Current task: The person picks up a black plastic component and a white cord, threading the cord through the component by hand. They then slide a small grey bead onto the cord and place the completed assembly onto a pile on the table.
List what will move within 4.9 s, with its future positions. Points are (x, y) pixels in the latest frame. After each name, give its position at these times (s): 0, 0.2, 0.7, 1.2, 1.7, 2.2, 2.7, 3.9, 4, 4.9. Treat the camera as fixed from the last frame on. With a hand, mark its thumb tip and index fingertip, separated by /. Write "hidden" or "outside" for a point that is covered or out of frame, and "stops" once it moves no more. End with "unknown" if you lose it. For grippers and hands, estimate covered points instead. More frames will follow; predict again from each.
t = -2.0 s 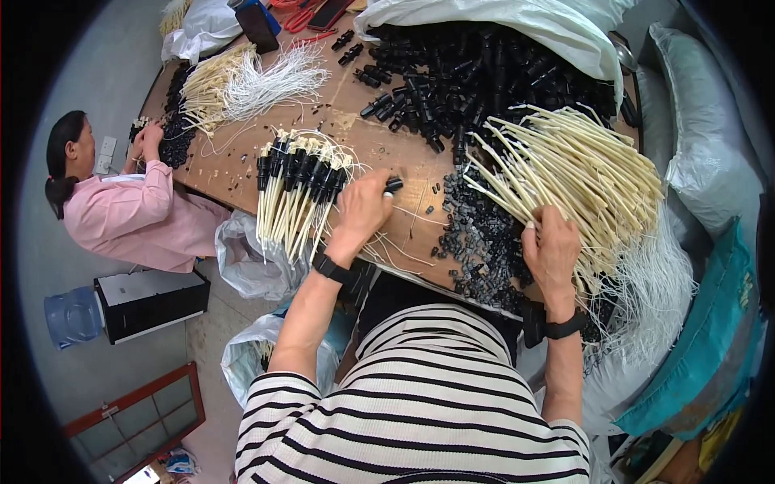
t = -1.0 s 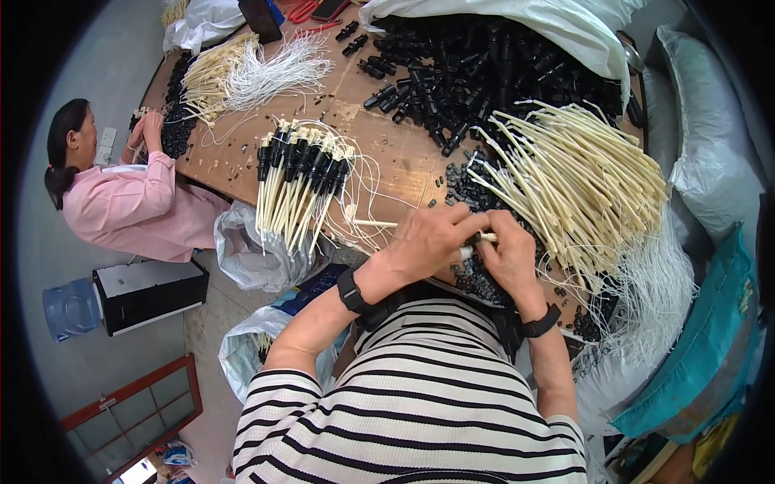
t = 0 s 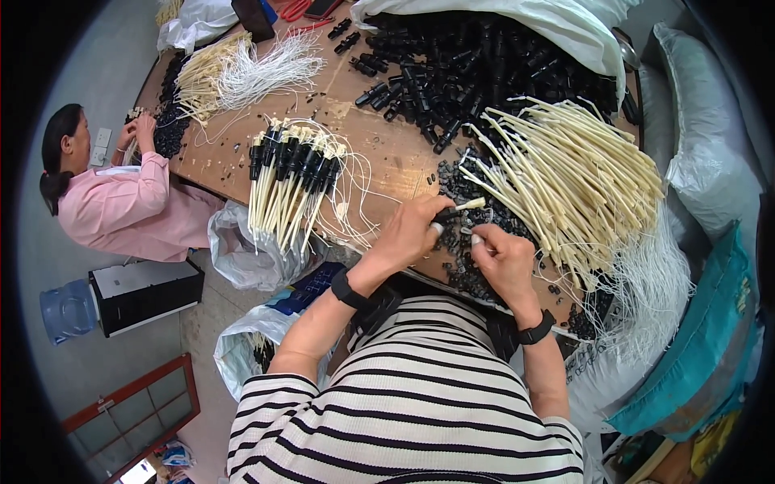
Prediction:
black plastic component: (444, 214) (443, 221) (448, 237) (440, 234) (462, 246) (472, 230) (464, 230) (426, 215) (374, 185) hidden
cream tube with white cord: (460, 207) (371, 226) (377, 240) (379, 231) (425, 247) (392, 242) (390, 226) (344, 230) (395, 175) hidden
left hand: (439, 226)/(451, 210) (422, 225)/(441, 210) (443, 244)/(462, 222) (454, 236)/(458, 222) (390, 202)/(394, 189) (458, 228)/(467, 218) (459, 229)/(466, 218) (415, 220)/(426, 203) (367, 190)/(371, 177) (411, 142)/(408, 136)
right hand: (473, 241)/(472, 232) (473, 233)/(472, 226) (462, 243)/(461, 232) (467, 237)/(468, 230) (476, 239)/(474, 235) (483, 237)/(478, 236) (473, 232)/(474, 225) (443, 229)/(443, 206) (457, 215)/(456, 203) (526, 236)/(533, 231)

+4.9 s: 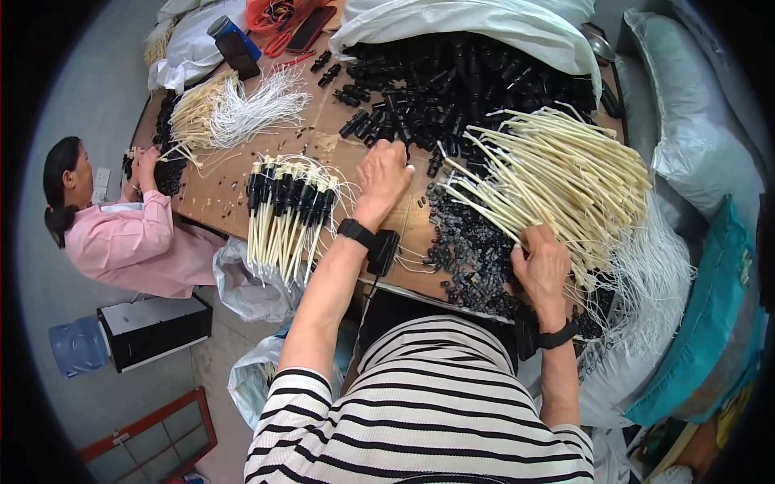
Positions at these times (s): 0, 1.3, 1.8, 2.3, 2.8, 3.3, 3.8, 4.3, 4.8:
black plastic component: (403, 148) (435, 218) (438, 236) (444, 246) (452, 253) (459, 259) (461, 254) (458, 248) (454, 242)
cream tube with white cord: (490, 215) (448, 205) (371, 250) (375, 256) (371, 252) (421, 260) (425, 254) (394, 253) (384, 249)
left hand: (401, 167)/(397, 162) (442, 236)/(445, 229) (422, 245)/(438, 227) (442, 255)/(454, 233) (438, 254)/(443, 246) (388, 213)/(400, 199) (412, 200)/(421, 188) (460, 253)/(479, 243) (449, 241)/(455, 225)
right hand: (521, 245)/(526, 240) (456, 264)/(457, 250) (467, 247)/(466, 240) (459, 254)/(459, 248) (460, 253)/(458, 244) (474, 253)/(469, 249) (475, 245)/(473, 246) (473, 248)/(469, 244) (471, 252)/(468, 242)

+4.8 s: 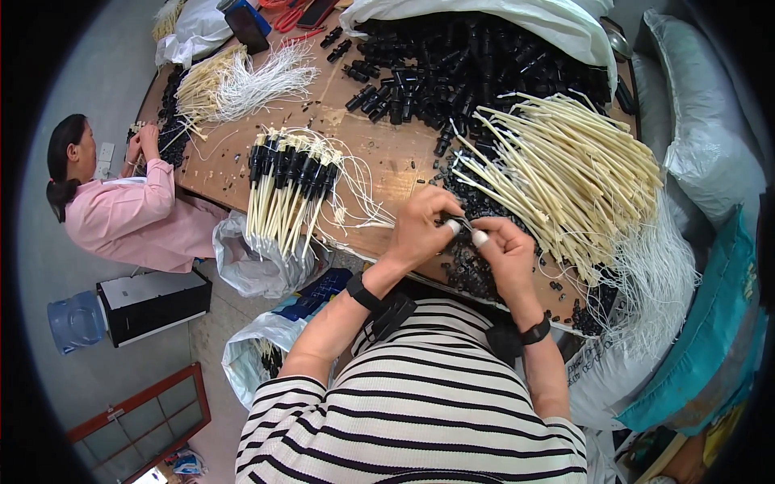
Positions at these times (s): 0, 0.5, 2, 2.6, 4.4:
cream tube with white cord: hidden hidden (485, 190) (472, 209) (365, 245)
left hand: (452, 221)/(459, 205) (454, 239)/(463, 221) (403, 172)/(413, 152) (403, 180)/(417, 161) (440, 233)/(447, 231)
right hand: (474, 235)/(472, 224) (474, 244)/(474, 230) (515, 224)/(515, 213) (513, 245)/(511, 231) (459, 241)/(456, 233)

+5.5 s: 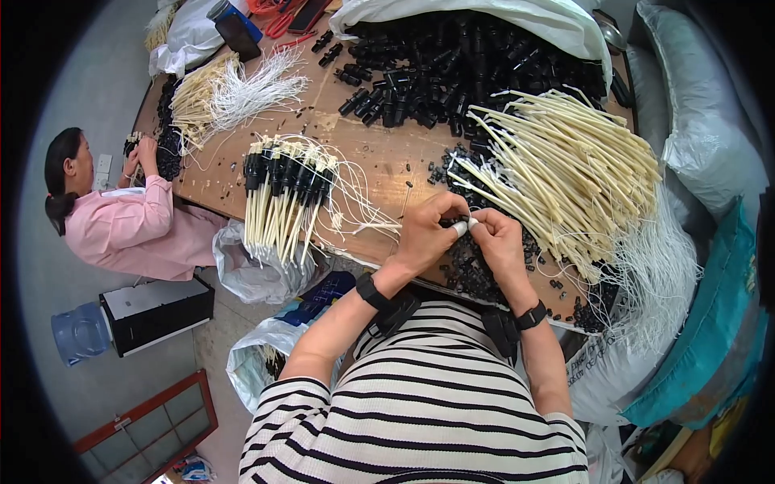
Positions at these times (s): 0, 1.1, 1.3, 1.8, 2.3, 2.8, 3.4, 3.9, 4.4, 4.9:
black plastic component: (452, 221) (467, 231) (451, 226) (425, 215) hidden hidden hidden hidden hidden hidden
cream tube with white cord: (387, 226) (490, 230) (376, 231) (337, 235) hidden hidden hidden hidden hidden hidden
black plastic component: hidden hidden hidden hidden hidden (394, 156) (447, 218) (444, 212) (438, 218) (449, 231)
cream tube with white cord: hidden hidden hidden hidden hidden (484, 197) (486, 231) (466, 198) (464, 204) (376, 233)
black plastic component: hidden hidden hidden hidden hidden (420, 147) (384, 153) stops
left hand: (461, 222)/(463, 210) (458, 242)/(476, 220) (451, 232)/(458, 217) (403, 219)/(415, 206) (370, 146)/(372, 115) (393, 162)/(390, 150) (439, 217)/(455, 202) (450, 224)/(455, 216) (433, 230)/(443, 215) (431, 235)/(450, 218)
right hand: (472, 223)/(468, 222) (495, 227)/(486, 211) (482, 239)/(471, 223) (446, 224)/(449, 195) (490, 222)/(494, 207) (513, 221)/(513, 211) (498, 230)/(502, 201) (453, 245)/(461, 233) (466, 242)/(463, 229) (464, 237)/(462, 228)

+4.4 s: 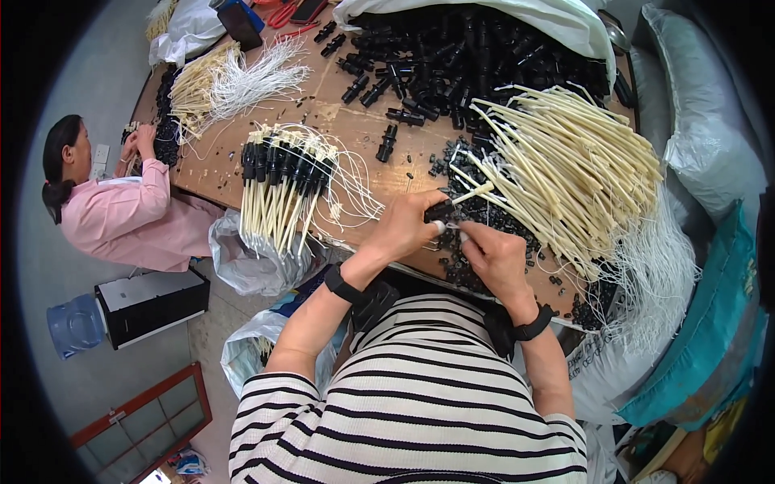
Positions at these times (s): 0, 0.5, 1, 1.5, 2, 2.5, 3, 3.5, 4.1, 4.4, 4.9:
black plastic component: (438, 211) (449, 225) (457, 232) (464, 240) (467, 219) (459, 245) (449, 274) (447, 244) (426, 200) (439, 213) (451, 225)
cream tube with white cord: (465, 197) (374, 224) (369, 236) (431, 254) (389, 223) (385, 239) (426, 268) (470, 245) (378, 273) (462, 196) (376, 229)
left hand: (432, 223)/(443, 208) (430, 228)/(451, 211) (440, 231)/(445, 229) (424, 174)/(434, 162) (455, 211)/(463, 204) (453, 216)/(458, 211) (446, 225)/(457, 211) (435, 252)/(453, 232) (428, 206)/(436, 204) (440, 223)/(449, 208) (431, 232)/(453, 215)
right hand: (466, 235)/(464, 222) (464, 231)/(462, 222) (457, 242)/(452, 226) (481, 228)/(478, 223) (475, 221)/(475, 217) (470, 229)/(470, 220) (515, 221)/(510, 211) (535, 214)/(547, 192) (481, 247)/(482, 229) (464, 243)/(465, 228) (467, 234)/(466, 224)

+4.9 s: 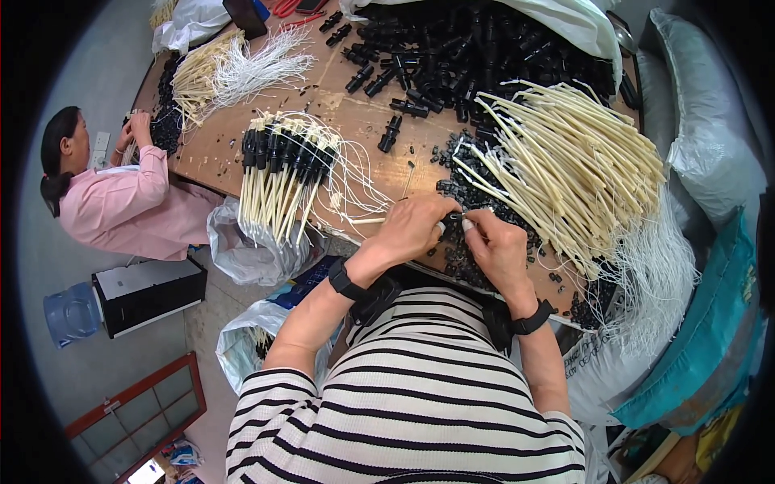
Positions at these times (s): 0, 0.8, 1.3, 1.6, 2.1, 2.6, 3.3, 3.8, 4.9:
black plastic component: (452, 218) (455, 211) (457, 233) (473, 224) (470, 203) (472, 229) (477, 226) (434, 171) (449, 211)
cream tube with white cord: (375, 220) (375, 211) (426, 235) (439, 223) (392, 199) (489, 231) (508, 222) (451, 159) (375, 221)
left hand: (431, 225)/(454, 207) (450, 221)/(449, 208) (434, 180)/(442, 168) (443, 177)/(452, 164) (464, 205)/(471, 195) (461, 225)/(476, 213) (480, 232)/(486, 218) (437, 186)/(444, 182) (433, 218)/(452, 201)
right hand: (468, 227)/(467, 217) (467, 226)/(468, 216) (470, 228)/(468, 222) (488, 218)/(486, 216) (480, 209)/(481, 200) (518, 212)/(511, 202) (485, 216)/(500, 174) (513, 224)/(515, 222) (479, 219)/(477, 212)

